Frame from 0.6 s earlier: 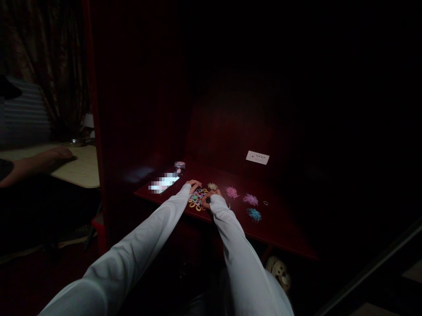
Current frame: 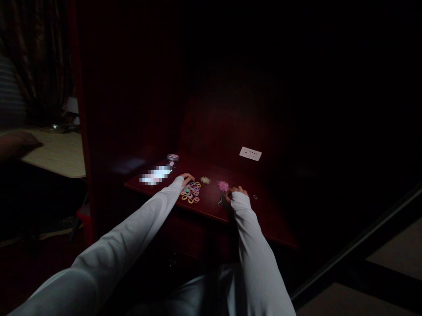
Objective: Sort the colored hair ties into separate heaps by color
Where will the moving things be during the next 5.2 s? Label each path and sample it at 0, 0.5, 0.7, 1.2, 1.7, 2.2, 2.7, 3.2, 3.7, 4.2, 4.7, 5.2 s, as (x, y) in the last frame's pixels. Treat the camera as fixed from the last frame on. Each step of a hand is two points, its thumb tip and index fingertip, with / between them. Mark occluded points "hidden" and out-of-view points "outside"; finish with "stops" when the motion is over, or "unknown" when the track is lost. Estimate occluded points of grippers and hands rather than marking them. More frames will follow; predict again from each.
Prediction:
green hair tie: hidden hidden hidden (194, 186) (192, 186) (222, 197) (223, 199) (223, 199) hidden hidden hidden hidden
green hair tie: (187, 190) (187, 190) (187, 190) (187, 190) (187, 190) (187, 190) (190, 191) (193, 191) (217, 186) (223, 198) hidden hidden
right hand: (227, 196)/(226, 196) (216, 199)/(219, 198) (221, 199)/(223, 197) (194, 187)/(193, 186) (192, 185)/(192, 187) (224, 193)/(224, 195) (198, 189)/(196, 188) (191, 192)/(190, 193) (219, 186)/(217, 188) (226, 195)/(227, 197) (211, 188)/(210, 186) (190, 192)/(190, 189)

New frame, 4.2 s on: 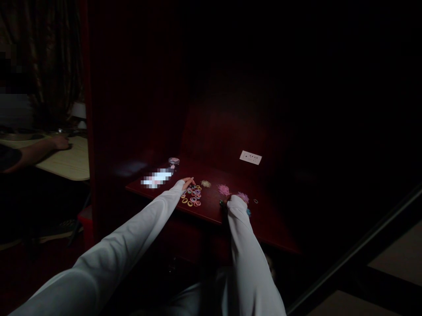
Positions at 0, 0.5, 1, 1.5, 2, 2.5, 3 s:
green hair tie: hidden hidden (191, 191) (192, 189) (224, 190) (224, 200) hidden
right hand: (226, 199)/(228, 201) (211, 192)/(210, 190) (190, 195)/(190, 192) (192, 190)/(192, 191) (225, 189)/(223, 190) (224, 192)/(224, 192) (192, 193)/(189, 190)

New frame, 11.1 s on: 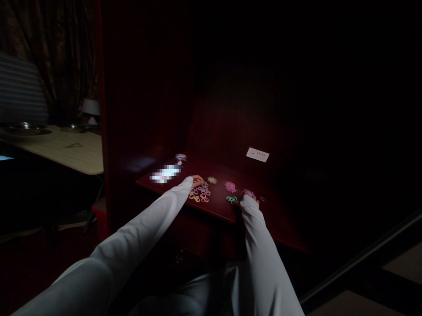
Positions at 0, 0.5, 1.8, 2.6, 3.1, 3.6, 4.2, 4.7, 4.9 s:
right hand: (235, 202)/(241, 197) (234, 202)/(236, 198) (232, 201)/(232, 201) stops

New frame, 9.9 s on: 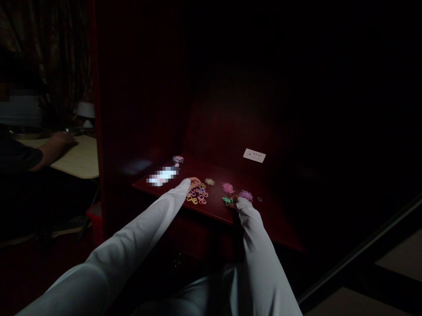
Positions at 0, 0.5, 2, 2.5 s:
left hand: (206, 183)/(200, 184) (206, 182)/(200, 183) (205, 195)/(207, 188) (201, 196)/(203, 191)

